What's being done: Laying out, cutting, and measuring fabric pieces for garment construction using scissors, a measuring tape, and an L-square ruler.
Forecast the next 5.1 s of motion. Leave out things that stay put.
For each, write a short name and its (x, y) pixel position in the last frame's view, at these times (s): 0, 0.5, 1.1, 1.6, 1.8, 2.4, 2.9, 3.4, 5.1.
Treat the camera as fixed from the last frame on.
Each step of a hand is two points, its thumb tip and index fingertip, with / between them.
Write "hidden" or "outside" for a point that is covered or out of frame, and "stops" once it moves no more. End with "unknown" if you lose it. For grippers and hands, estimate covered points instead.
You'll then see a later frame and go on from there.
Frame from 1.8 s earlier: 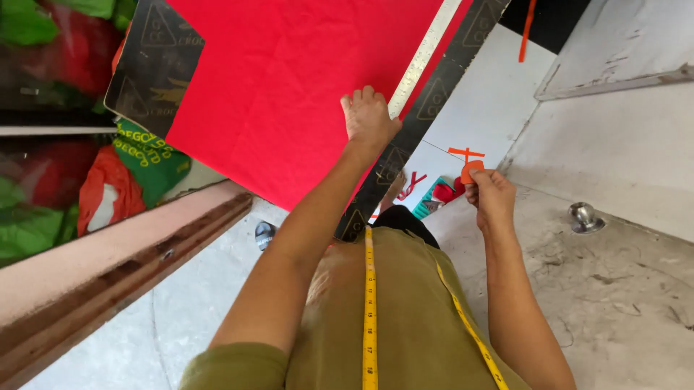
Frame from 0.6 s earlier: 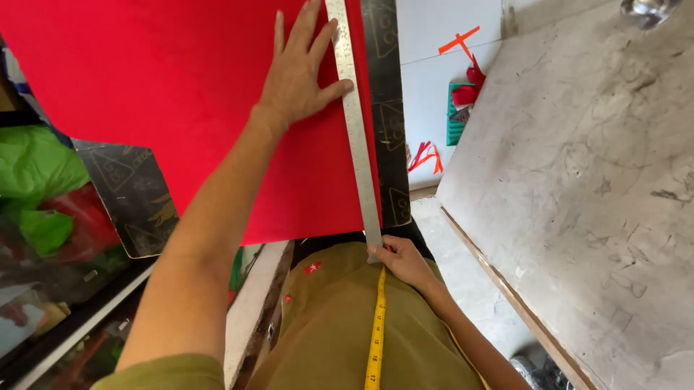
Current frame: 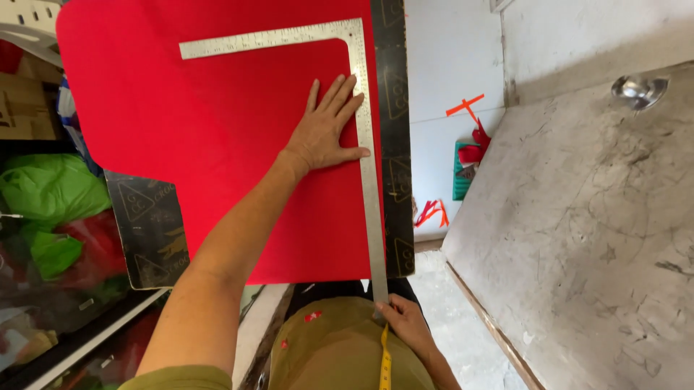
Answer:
metal L-square ruler: (367, 146) (368, 154) (368, 145) (368, 144) (369, 146) (368, 146) (367, 151) (369, 168) (272, 141)
yellow and white measuring tape: (386, 358) (386, 358) (415, 310) (389, 300) stops
orange tailor's chalk: hidden hidden hidden (396, 126) (381, 95) (384, 152) (385, 171) (389, 212) hidden
left hand: (372, 153)/(364, 93) (377, 155)/(366, 97) (374, 156)/(365, 94) (375, 165)/(365, 96) (369, 175)/(363, 93) (371, 176)/(364, 93) (370, 175)/(363, 94) (376, 199)/(369, 124) (277, 181)/(258, 170)
right hand: (378, 302)/(376, 314) (381, 302)/(380, 316) (448, 271)/(445, 272) (388, 127)/(397, 119) (379, 100)/(385, 106) (381, 157)/(391, 168) (383, 177)/(393, 187) (386, 216)/(399, 227) (575, 366)/(545, 341)

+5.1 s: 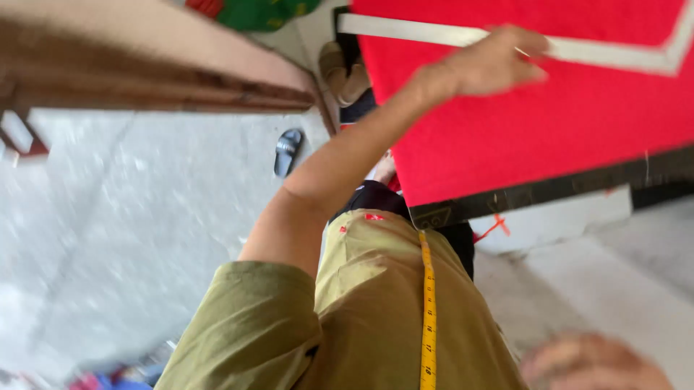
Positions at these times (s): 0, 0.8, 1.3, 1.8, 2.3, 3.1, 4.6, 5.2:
metal L-square ruler: (542, 47) (514, 48) stops
yellow and white measuring tape: (428, 314) (621, 147) outside (650, 52) outside outside outside outside

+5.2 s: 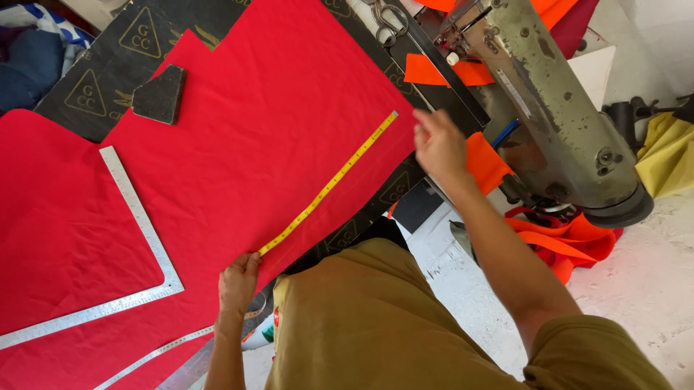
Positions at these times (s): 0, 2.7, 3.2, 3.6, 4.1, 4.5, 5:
yellow and white measuring tape: (276, 241) (213, 304) (147, 369) (133, 383) outside (129, 389) outside
left hand: (258, 255)/(263, 261) outside outside outside outside stops

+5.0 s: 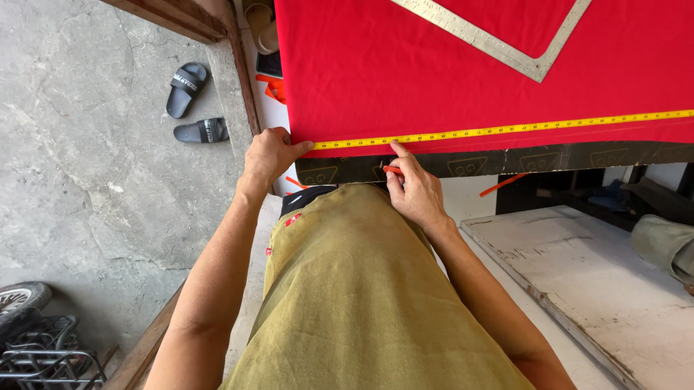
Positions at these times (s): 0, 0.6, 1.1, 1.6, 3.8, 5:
yellow and white measuring tape: (499, 130) (487, 130) (478, 131) (459, 132) outside outside
orange tailor's chalk: (391, 170) (365, 174) (352, 176) (343, 130) outside outside
left hand: (313, 144)/(292, 150) (311, 144)/(292, 150) (310, 144)/(292, 148) (331, 97)/(311, 105) unknown
right hand: (389, 175)/(392, 171) (366, 180)/(367, 174) (354, 181)/(354, 176) (339, 136)/(350, 139) outside outside

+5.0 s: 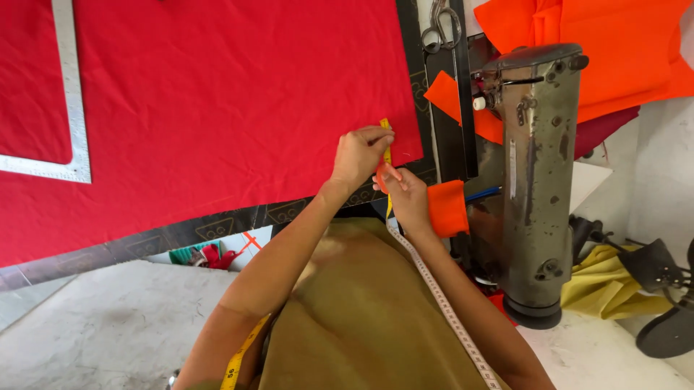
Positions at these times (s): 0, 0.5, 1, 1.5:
yellow and white measuring tape: (393, 222) (412, 223) (408, 212) (412, 216)
orange tailor's chalk: (383, 177) (401, 177) (435, 138) (423, 102)
left hand: (391, 139)/(394, 134) (399, 156)/(393, 124) stops
right hand: (385, 174)/(385, 185) (397, 176)/(396, 184) (432, 142)/(431, 144) (419, 109)/(419, 96)

